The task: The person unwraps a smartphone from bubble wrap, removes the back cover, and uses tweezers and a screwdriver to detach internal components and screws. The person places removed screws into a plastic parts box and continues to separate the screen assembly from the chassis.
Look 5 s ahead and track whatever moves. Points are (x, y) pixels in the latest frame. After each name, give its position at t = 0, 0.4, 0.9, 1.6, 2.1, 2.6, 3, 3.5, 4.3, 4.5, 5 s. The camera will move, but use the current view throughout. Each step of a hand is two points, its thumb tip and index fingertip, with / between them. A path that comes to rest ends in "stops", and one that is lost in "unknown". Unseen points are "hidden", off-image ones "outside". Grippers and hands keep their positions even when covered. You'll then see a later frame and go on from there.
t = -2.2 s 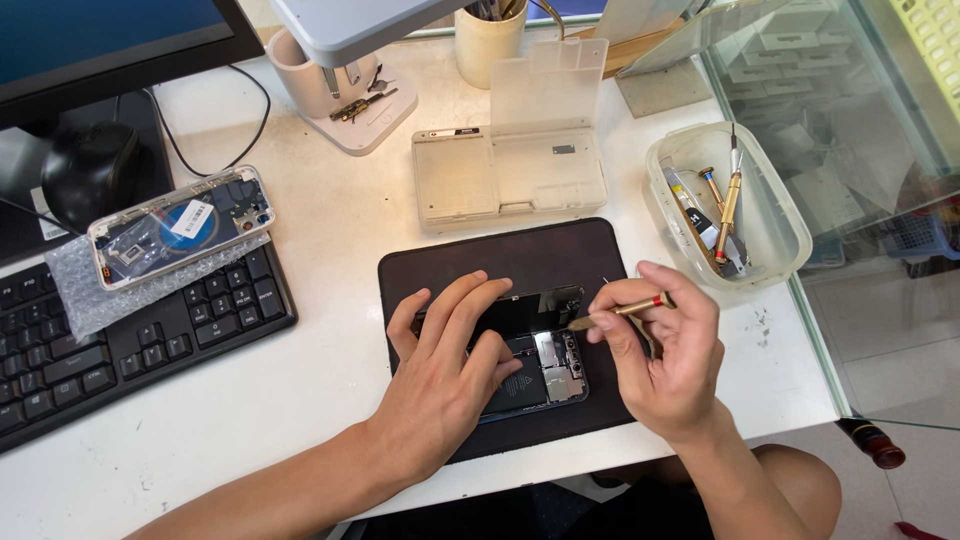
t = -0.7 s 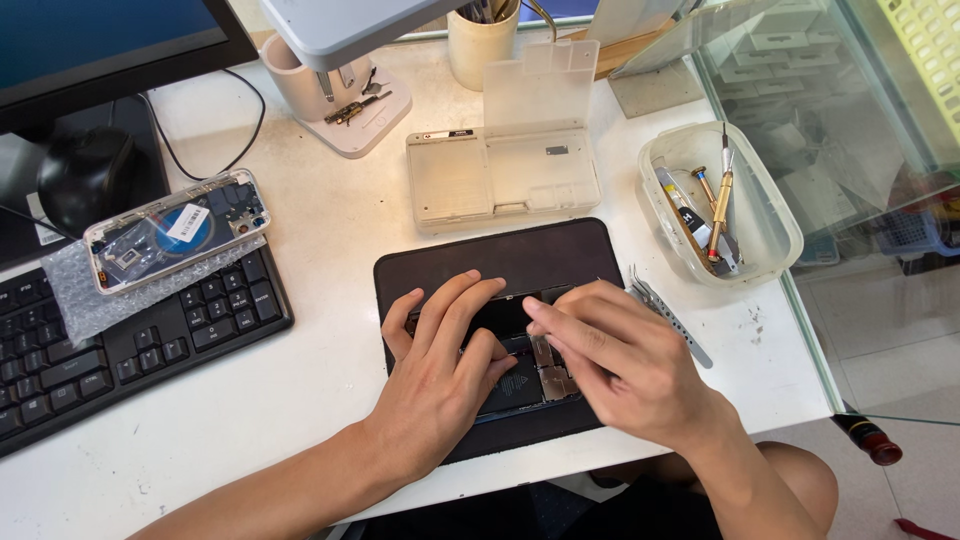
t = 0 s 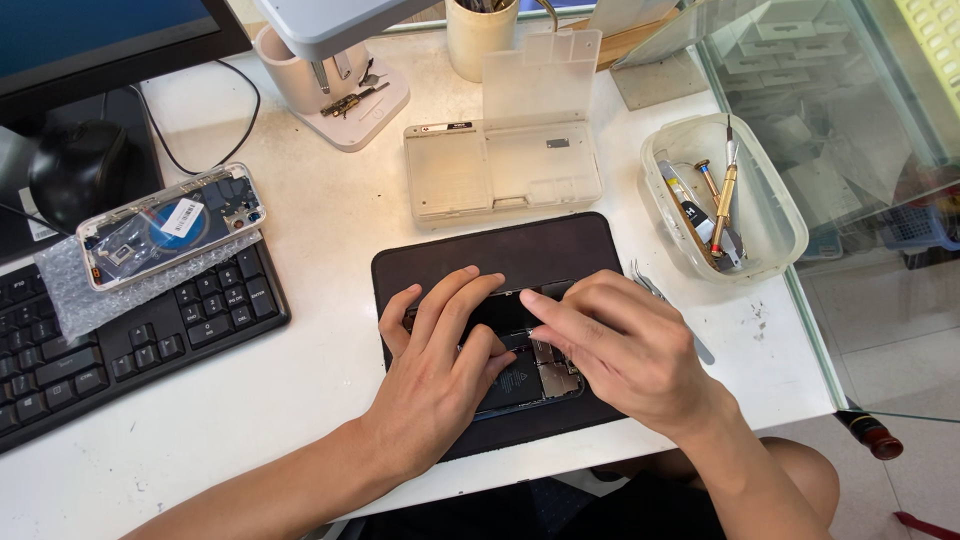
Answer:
gold screwdriver with red cap: hidden hidden hidden hidden hidden (604, 319) (563, 313) (578, 327) (591, 326) (577, 319) (589, 322)
left hand: (507, 364)/(488, 364) (509, 363)/(490, 356) (495, 344)/(490, 328) (498, 350)/(490, 330) (497, 352)/(492, 335) (502, 357)/(495, 341) (505, 363)/(492, 345) stops
right hand: (539, 338)/(530, 290) (542, 322)/(539, 274) (554, 333)/(539, 292) (562, 334)/(542, 294) (552, 352)/(558, 302) (598, 332)/(642, 248) (559, 328)/(597, 241) (572, 330)/(605, 274) (581, 335)/(630, 260) (575, 329)/(623, 250) (585, 328)/(633, 250)

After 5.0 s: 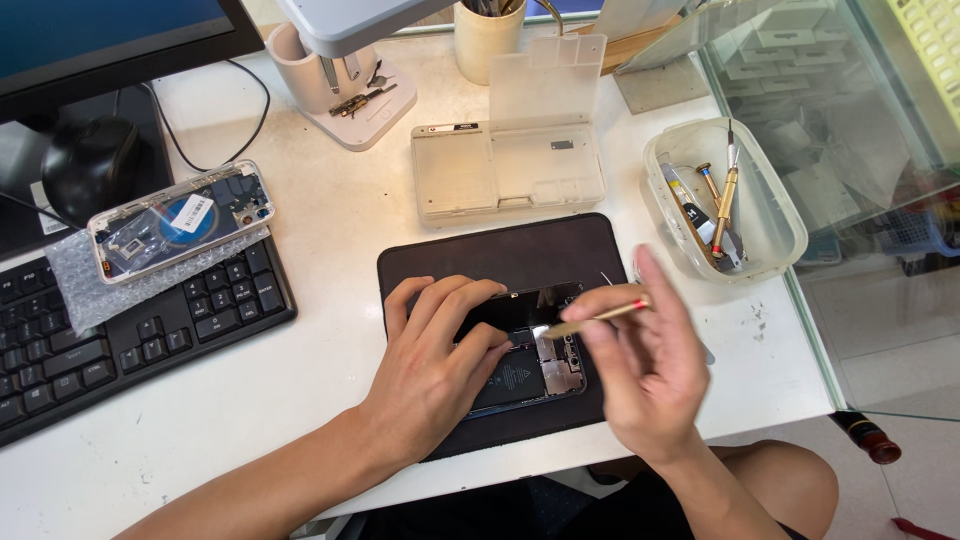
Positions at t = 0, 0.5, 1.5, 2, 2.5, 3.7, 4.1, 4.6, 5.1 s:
gold screwdriver with red cap: (595, 318) (559, 369) (552, 342) (550, 345) (551, 353) (634, 301) (569, 143) (635, 182) (623, 311)
small silver shield plate: (545, 345) (545, 345) (545, 345) (545, 345) hidden hidden (561, 157) (567, 163) (567, 163)
left hand: (506, 357)/(497, 346) (504, 354)/(495, 343) (501, 356)/(494, 343) (499, 352)/(491, 339) (484, 354)/(492, 329) (497, 346)/(492, 329) (492, 351)/(493, 332) (492, 352)/(490, 328) (506, 328)/(501, 310)
right hand: (592, 323)/(640, 246) (542, 367)/(558, 353) (535, 350)/(561, 370) (529, 353)/(564, 362) (530, 357)/(563, 367) (604, 305)/(630, 287) (567, 163)/(586, 143) (597, 205)/(591, 182) (578, 315)/(575, 297)

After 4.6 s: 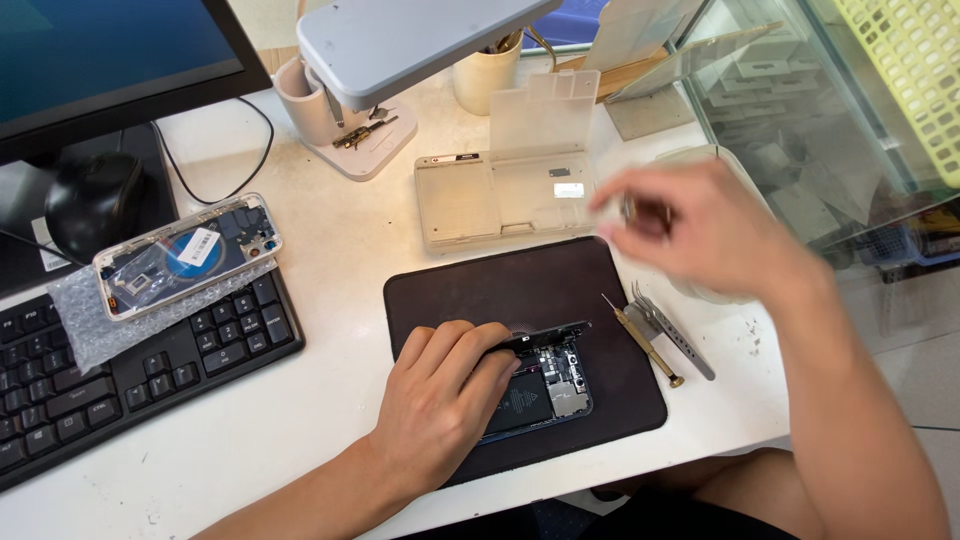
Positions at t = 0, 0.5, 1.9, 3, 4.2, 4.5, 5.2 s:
black smartphone screen assembly: (516, 343) (581, 337) (605, 342) (513, 340) (463, 355) (479, 358) (474, 354)
gold screwdriver with red cap: (638, 214) (631, 336) (629, 344) (620, 392) (537, 364) (528, 369) (594, 404)
left hand: (507, 378)/(506, 356) (524, 356)/(520, 340) (589, 187)/(581, 185) (472, 372)/(478, 344) (468, 370)/(470, 345) (469, 370)/(471, 348) (465, 365)/(466, 341)
right hand: (603, 236)/(596, 215) (589, 340)/(586, 324) (595, 344)/(593, 332) (589, 365)/(598, 349) (535, 375)/(551, 365) (548, 366)/(553, 376) (573, 378)/(586, 361)

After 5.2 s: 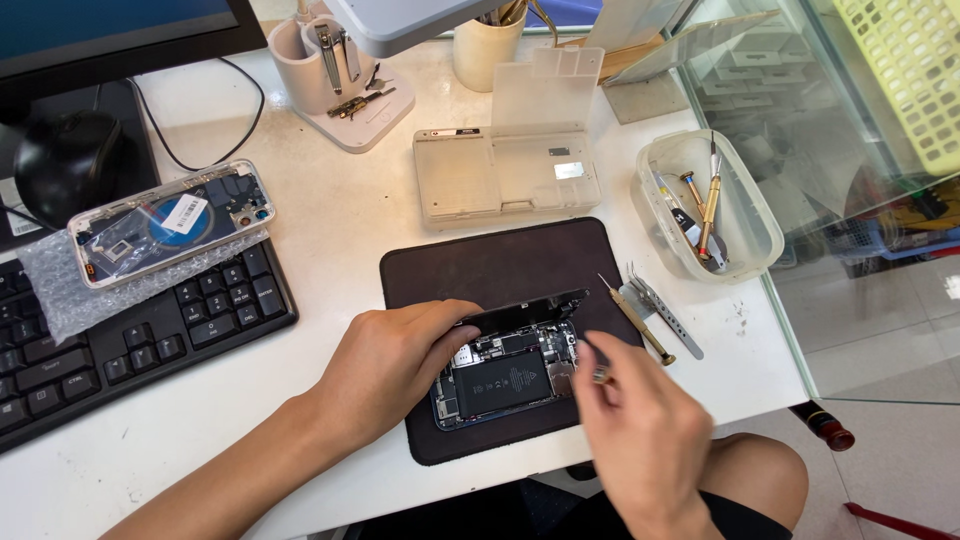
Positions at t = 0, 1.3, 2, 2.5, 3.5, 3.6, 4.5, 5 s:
black smartphone screen assembly: (502, 316) (512, 317) (365, 260) outside (2, 344) stops
gold screwdriver with red cap: (603, 378) (599, 392) (586, 385) (593, 385) (679, 349) (674, 348) (600, 313) (604, 329)
left hand: (473, 339)/(473, 316) (469, 329)/(469, 309) (329, 260)/(355, 258) outside (445, 458)/(423, 351) (498, 458)/(487, 335) (472, 430)/(467, 302) (446, 424)/(452, 317)
right hand: (582, 353)/(595, 336) (550, 400)/(586, 337) (526, 428)/(573, 310) (534, 428)/(576, 309) (655, 350)/(664, 309) (659, 351)/(661, 320) (601, 323)/(603, 301) (606, 337)/(611, 315)

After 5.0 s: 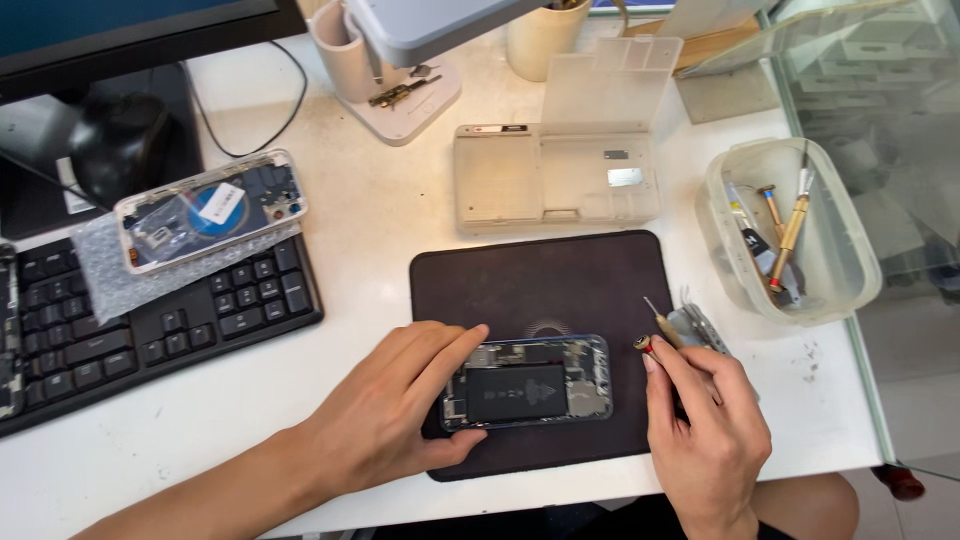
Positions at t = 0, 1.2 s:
gold screwdriver with red cap: (650, 349) (777, 324)
slim brass screwdriver: (666, 328) (682, 344)
left hand: (467, 439)/(479, 329) (513, 473)/(514, 378)
right hand: (652, 358)/(659, 335) (696, 384)/(715, 349)

